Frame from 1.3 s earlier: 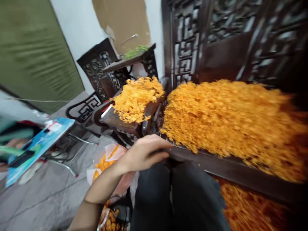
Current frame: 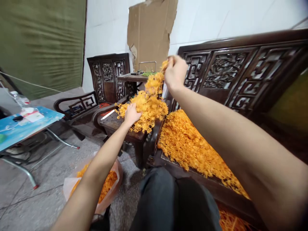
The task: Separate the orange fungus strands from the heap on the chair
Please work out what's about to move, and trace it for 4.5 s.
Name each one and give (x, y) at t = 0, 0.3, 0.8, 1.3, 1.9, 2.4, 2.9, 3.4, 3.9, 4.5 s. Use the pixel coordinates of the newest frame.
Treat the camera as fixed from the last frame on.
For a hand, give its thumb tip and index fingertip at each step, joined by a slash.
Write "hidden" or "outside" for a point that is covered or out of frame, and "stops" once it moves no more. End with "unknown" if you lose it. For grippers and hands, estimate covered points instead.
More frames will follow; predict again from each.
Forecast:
branched orange strand bunch: (156, 80) (178, 90) (248, 124) (244, 166) (228, 180) (219, 164) (217, 163) (214, 162) (210, 157) (231, 175)
left hand: (142, 112)/(139, 105) (139, 115)/(135, 113) (197, 103)/(193, 98) (212, 138)/(212, 138) (186, 158)/(185, 160) (211, 157)/(204, 161) (223, 149)/(229, 145) (223, 135)/(218, 140) (204, 124)/(200, 131) (215, 167)/(228, 159)

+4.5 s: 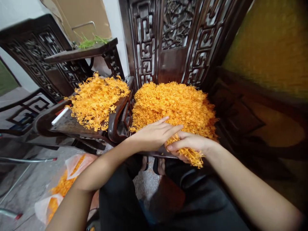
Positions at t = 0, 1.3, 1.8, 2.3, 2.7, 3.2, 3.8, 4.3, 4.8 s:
branched orange strand bunch: (183, 146) (153, 114) (151, 105) (155, 110) (151, 101) (146, 104) (143, 108) (142, 103) (148, 107)
left hand: (170, 143)/(181, 131) (149, 113)/(145, 125) (149, 107)/(146, 118) (156, 116)/(151, 128) (148, 109)/(146, 120) (150, 106)/(148, 118) (143, 114)/(141, 125) (142, 109)/(142, 120) (146, 108)/(145, 118)

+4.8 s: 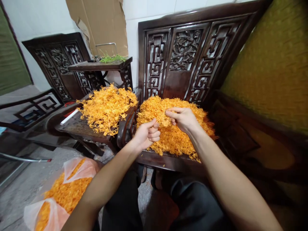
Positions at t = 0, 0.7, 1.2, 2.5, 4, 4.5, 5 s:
branched orange strand bunch: (158, 117) (157, 119) (159, 121) (155, 118) (154, 129) (157, 139) (159, 142)
left hand: (156, 118)/(155, 127) (153, 120)/(149, 130) (160, 128)/(155, 137) (160, 121)/(157, 131) (157, 130)/(159, 136) (155, 140)/(157, 142) (161, 145)/(157, 150)
right hand: (162, 113)/(164, 114) (186, 107)/(189, 108) (168, 118)/(168, 117) (161, 128)/(157, 116) (163, 117)/(164, 123) (175, 109)/(170, 103) (167, 120)/(163, 117)

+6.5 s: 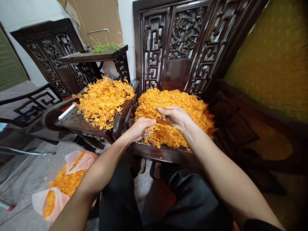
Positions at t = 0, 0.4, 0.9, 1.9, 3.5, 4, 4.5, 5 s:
branched orange strand bunch: (153, 128) (150, 129) (155, 134) (156, 141) (189, 172) hidden hidden hidden
branched orange strand bunch: hidden hidden hidden hidden hidden hidden (81, 75) (64, 33)
left hand: (158, 119)/(149, 127) (153, 124)/(147, 131) (156, 130)/(148, 137) (157, 136)/(148, 142) (195, 162)/(181, 164) (157, 131)/(156, 122) (81, 80)/(85, 79) (46, 15)/(59, 16)
right hand: (155, 110)/(160, 111) (168, 98)/(166, 96) (156, 101)/(153, 99) (163, 109)/(158, 112) (190, 147)/(184, 126) unknown

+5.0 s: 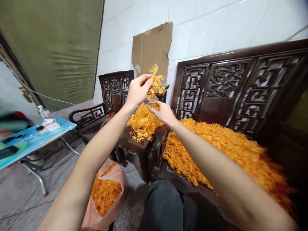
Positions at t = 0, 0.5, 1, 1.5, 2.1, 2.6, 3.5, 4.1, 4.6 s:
branched orange strand bunch: (155, 85) (131, 88) (116, 80) (158, 72) outside outside (226, 183) (225, 171) (227, 191)
left hand: (152, 79)/(155, 78) (119, 70)/(122, 69) (84, 30)/(90, 34) (158, 29)/(153, 37) (280, 225)/(275, 183) (216, 175)/(246, 190) (185, 165)/(187, 169) (219, 164)/(213, 168) (218, 193)/(214, 170)
right hand: (151, 107)/(152, 103) (146, 102)/(147, 103) (141, 110)/(143, 106) (162, 100)/(155, 96) (297, 222)/(269, 222) (306, 202)/(292, 206) (266, 204)/(284, 216) (224, 161)/(213, 149) unknown

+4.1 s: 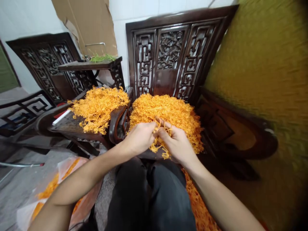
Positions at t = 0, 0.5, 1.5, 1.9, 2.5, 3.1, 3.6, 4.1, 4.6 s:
branched orange strand bunch: (161, 136) (161, 152) (168, 187) (178, 195) (166, 118) (156, 127) (159, 122) (149, 123) (147, 117)
left hand: (158, 131)/(155, 136) (155, 156)/(154, 138) (166, 130)/(159, 139) (167, 170)/(177, 168) (168, 119)/(163, 130) (155, 126)/(153, 129) (159, 126)/(157, 132) (148, 125)/(145, 133) (146, 121)/(145, 129)

